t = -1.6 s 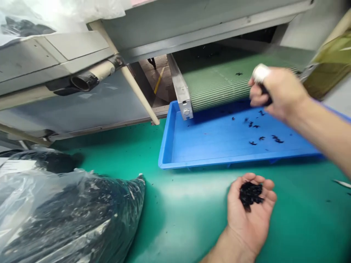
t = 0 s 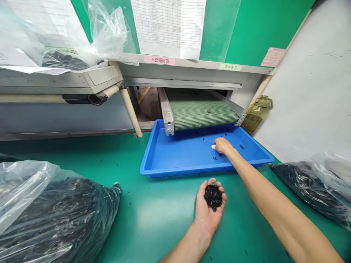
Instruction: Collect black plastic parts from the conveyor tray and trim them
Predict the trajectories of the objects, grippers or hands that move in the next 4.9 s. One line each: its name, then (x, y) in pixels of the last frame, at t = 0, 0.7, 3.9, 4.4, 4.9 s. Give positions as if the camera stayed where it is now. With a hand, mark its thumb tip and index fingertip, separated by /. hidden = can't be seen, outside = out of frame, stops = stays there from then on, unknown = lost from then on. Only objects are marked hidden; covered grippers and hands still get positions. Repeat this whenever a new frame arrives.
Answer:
handful of black plastic parts: (213, 197) (213, 205) hidden hidden (226, 214)
left hand: (207, 181)/(212, 181) (208, 181)/(214, 186) (209, 182)/(213, 189) (216, 195)/(219, 201) (227, 200)/(232, 200)
right hand: (210, 146)/(212, 144) (210, 192)/(211, 200) (204, 188)/(206, 190) (221, 190)/(215, 194) (239, 195)/(233, 185)

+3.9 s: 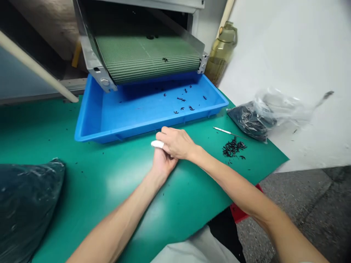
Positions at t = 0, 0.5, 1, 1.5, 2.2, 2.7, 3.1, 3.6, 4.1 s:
thin metal trimming knife: (224, 131) (224, 131) (224, 131) (224, 131) (224, 131) (222, 125) (216, 156) (207, 196) (204, 193)
small round black plastic part: hidden hidden hidden hidden hidden hidden hidden (181, 186) (175, 191)
left hand: (167, 136)/(171, 141) (171, 145)/(175, 149) (178, 147)/(185, 146) (177, 149)/(182, 139) (157, 171)/(163, 161) (169, 190)/(170, 184) (179, 191)/(178, 187) (178, 195)/(179, 192) (177, 196)/(174, 192)
right hand: (158, 142)/(162, 143) (178, 140)/(173, 145) (194, 141)/(190, 134) (193, 161)/(184, 153) (230, 138)/(221, 131) (227, 131)/(219, 126) (211, 154)/(205, 152) (196, 192)/(184, 191) (197, 192)/(183, 188)

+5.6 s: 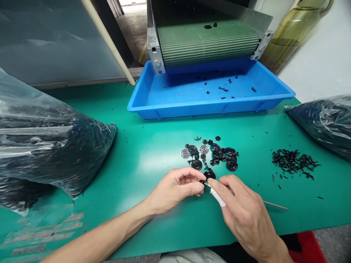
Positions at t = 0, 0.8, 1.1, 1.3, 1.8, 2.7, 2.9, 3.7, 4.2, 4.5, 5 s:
thin metal trimming knife: (241, 195) (245, 195) (230, 206) (229, 197) (243, 180) (242, 193) (241, 193) (230, 196) (235, 183) (228, 189) (237, 193)
small round black plastic part: hidden hidden hidden hidden (211, 164) (200, 176) (200, 176) (206, 178) hidden hidden hidden
small round black plastic part: hidden hidden hidden hidden hidden hidden hidden hidden (211, 171) (201, 177) (204, 178)
left hand: (205, 187)/(205, 181) (207, 190)/(208, 184) (207, 185)/(207, 181) (207, 185)/(205, 172) (200, 173)/(202, 172) (200, 173)/(203, 172) (200, 173)/(202, 172) (205, 177)/(203, 177) (200, 168)/(202, 169) (205, 181)/(206, 175) (204, 180)/(202, 173)
right hand: (226, 190)/(208, 180) (221, 192)/(207, 181) (218, 195)/(204, 179) (221, 185)/(209, 179) (225, 169)/(210, 165) (221, 187)/(207, 182) (219, 187)/(206, 184) (218, 183)/(211, 186) (223, 175)/(208, 169) (219, 182)/(204, 176) (223, 186)/(210, 174)

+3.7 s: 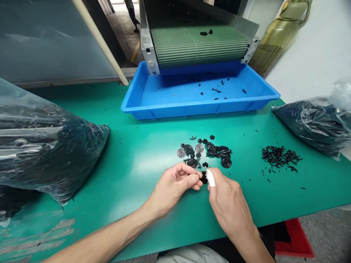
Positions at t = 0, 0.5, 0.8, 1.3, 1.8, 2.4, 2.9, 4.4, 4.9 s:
thin metal trimming knife: (225, 191) (229, 179) (223, 185) (232, 188) (236, 190) (238, 190) (226, 200) (241, 199) (242, 200)
small round black plastic part: hidden (206, 169) (198, 175) (200, 176) (200, 176) (201, 177) (198, 175) (200, 177) (200, 179)
left hand: (201, 175)/(199, 175) (196, 166)/(198, 167) (201, 179)/(202, 173) (200, 177)/(198, 171) (202, 181)/(199, 174) (202, 182)/(199, 176) (200, 178)/(196, 174) (198, 174)/(200, 171) (201, 178)/(203, 175)
right hand: (213, 180)/(207, 184) (218, 172)/(203, 168) (214, 179)/(200, 174) (219, 182)/(206, 172) (220, 181)/(211, 184) (222, 181)/(213, 185) (213, 187)/(206, 187) (220, 190)/(205, 182) (215, 188)/(202, 185)

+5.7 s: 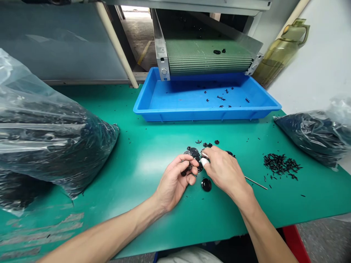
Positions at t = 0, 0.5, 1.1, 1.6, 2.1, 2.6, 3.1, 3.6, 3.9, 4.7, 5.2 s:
thin metal trimming knife: (231, 171) (225, 174) (223, 181) (237, 189) (237, 185) (238, 194) (227, 175) (217, 166) (226, 179) (238, 190) (229, 202)
small round black plastic part: (203, 155) (200, 166) (200, 171) (202, 172) (203, 173) (203, 172) (188, 165) hidden hidden hidden hidden
left hand: (190, 162)/(191, 160) (199, 165)/(200, 165) (199, 167)/(203, 168) (201, 170)/(202, 168) (202, 170)/(204, 170) (204, 172)/(204, 171) (189, 160)/(191, 160) (197, 164)/(200, 164) (198, 166)/(200, 162) (201, 170)/(201, 164) (202, 168)/(199, 166)
right hand: (209, 159)/(205, 161) (214, 174)/(201, 167) (215, 175)/(197, 168) (217, 181)/(206, 176) (218, 179)/(207, 178) (216, 182)/(206, 183) (208, 162)/(203, 161) (203, 164)/(201, 169) (216, 169)/(204, 166) (212, 178)/(208, 184) (209, 181)/(201, 179)

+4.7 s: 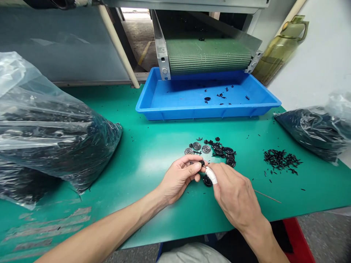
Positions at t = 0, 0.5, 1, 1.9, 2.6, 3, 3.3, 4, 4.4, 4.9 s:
thin metal trimming knife: (238, 183) (229, 195) (222, 165) (230, 179) (235, 182) (225, 181) (222, 179) (239, 185) (221, 190) (230, 183)
small round black plastic part: (201, 164) (201, 165) (192, 160) hidden hidden hidden hidden hidden hidden hidden
small round black plastic part: hidden hidden hidden (195, 161) (197, 166) (199, 170) (203, 168) (204, 169) (202, 168) (193, 165)
left hand: (202, 164)/(202, 159) (203, 163)/(201, 162) (194, 157)/(195, 156) (194, 157)/(195, 158) (197, 158)/(196, 164) (201, 162)/(198, 166) (203, 166)/(203, 166) (204, 166)/(203, 166) (203, 164)/(200, 167) (194, 158)/(196, 160)
right hand: (213, 172)/(209, 178) (210, 176)/(202, 174) (214, 157)/(204, 156) (219, 171)/(202, 160) (221, 178)/(205, 170) (213, 177)/(196, 165) (214, 173)/(201, 169) (220, 177)/(207, 167) (212, 179)/(204, 171) (224, 184)/(217, 176)

